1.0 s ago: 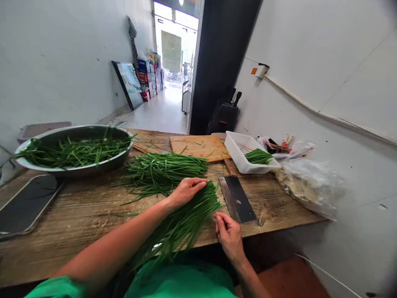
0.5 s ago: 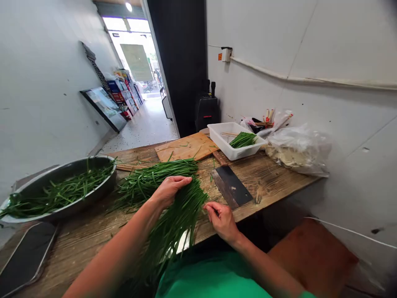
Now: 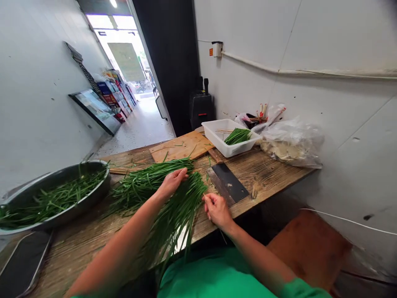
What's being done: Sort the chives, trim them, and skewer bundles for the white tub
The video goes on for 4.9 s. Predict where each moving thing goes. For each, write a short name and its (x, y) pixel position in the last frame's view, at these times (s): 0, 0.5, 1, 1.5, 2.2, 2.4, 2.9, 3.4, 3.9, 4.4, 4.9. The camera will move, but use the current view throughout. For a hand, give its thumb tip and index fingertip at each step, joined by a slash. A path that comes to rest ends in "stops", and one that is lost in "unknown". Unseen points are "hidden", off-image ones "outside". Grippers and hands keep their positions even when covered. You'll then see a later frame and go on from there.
skewered bundle of green chives: (182, 207) (178, 195) (166, 199) (166, 203) stops
black cleaver with wooden handle: (228, 180) (225, 183) (231, 190) (244, 206) (217, 184) (214, 185) (214, 185) (214, 185) (213, 186) stops
left hand: (190, 173)/(191, 175) (191, 204)/(192, 185) (198, 199)/(197, 181) (201, 196)/(200, 182) stops
right hand: (205, 197)/(201, 201) (229, 178)/(222, 175) (220, 169)/(217, 172) (251, 181)/(245, 181) (222, 196)/(221, 195) (218, 196)/(219, 196) (217, 196)/(218, 196) (218, 196)/(219, 197) (217, 197)/(217, 197) (217, 198)/(217, 200) (213, 198)/(218, 209)

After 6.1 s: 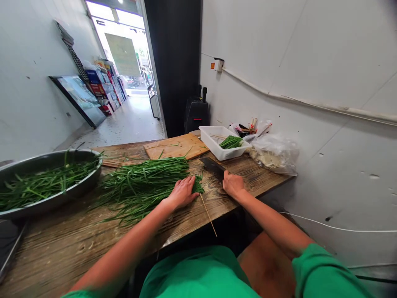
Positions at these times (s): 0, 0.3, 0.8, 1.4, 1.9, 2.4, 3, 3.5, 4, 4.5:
skewered bundle of green chives: (161, 197) (162, 197) (163, 195) (158, 198) (152, 201) (144, 207) (154, 173) (211, 147) (197, 186) (205, 180)
left hand: (198, 194)/(197, 178) (197, 196)/(197, 175) (196, 196)/(195, 172) (194, 197)/(194, 173) (193, 201)/(192, 174) (193, 202)/(190, 174) (187, 176)/(171, 149) (194, 174)/(184, 150) (183, 203)/(180, 180) (203, 193)/(198, 174)
right hand: (225, 180)/(228, 177) (220, 182)/(226, 177) (200, 175)/(198, 174) (200, 171)/(200, 178) (196, 173)/(197, 182) (193, 177)/(194, 182) (202, 193)/(200, 207) (241, 177)/(231, 178) (176, 230)/(174, 232) (229, 192)/(229, 185)

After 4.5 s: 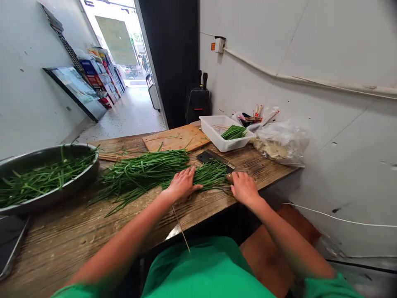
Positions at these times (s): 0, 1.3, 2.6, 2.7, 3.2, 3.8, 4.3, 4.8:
skewered bundle of green chives: (203, 175) (193, 176) (179, 183) (177, 183) (188, 181) (188, 181) (190, 173) (186, 176)
black cleaver with wooden handle: (218, 161) (229, 156) (199, 172) (200, 172) (223, 167) (221, 161) stops
left hand: (203, 187)/(197, 168) (200, 183)/(196, 172) (199, 184)/(195, 172) (200, 184)/(195, 172) (174, 222)/(183, 218) (188, 206)/(191, 188) (200, 186)/(196, 171) (200, 185)/(197, 173)
right hand: (230, 186)/(231, 179) (246, 176)/(243, 166) (213, 189)/(213, 185) (214, 187)/(214, 183) (241, 186)/(235, 175) (234, 178)/(232, 170) (208, 182)/(198, 166) (206, 172)/(206, 173)

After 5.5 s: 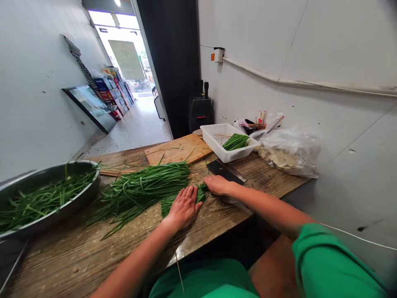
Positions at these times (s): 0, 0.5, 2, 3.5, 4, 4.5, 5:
skewered bundle of green chives: (181, 199) (179, 200) hidden (181, 189) (224, 123) (219, 106) (185, 127)
left hand: (201, 203)/(198, 188) (201, 202)/(198, 188) (117, 275)/(101, 253) unknown
right hand: (209, 186)/(207, 185) (210, 185)/(208, 182) outside/(3, 192) (235, 215)/(232, 217) (254, 139)/(251, 146) (263, 130)/(258, 136) (265, 147)/(259, 156)

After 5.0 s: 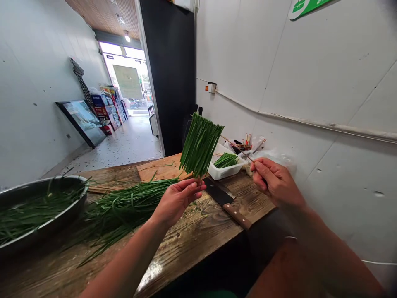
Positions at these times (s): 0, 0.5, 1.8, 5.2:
skewered bundle of green chives: (200, 146) (201, 143) (203, 159) hidden
left hand: (198, 186)/(201, 181) (202, 184)/(204, 183) (201, 188)/(201, 191) unknown
right hand: (256, 163)/(252, 171) (254, 163)/(250, 170) (250, 182)/(247, 187) unknown

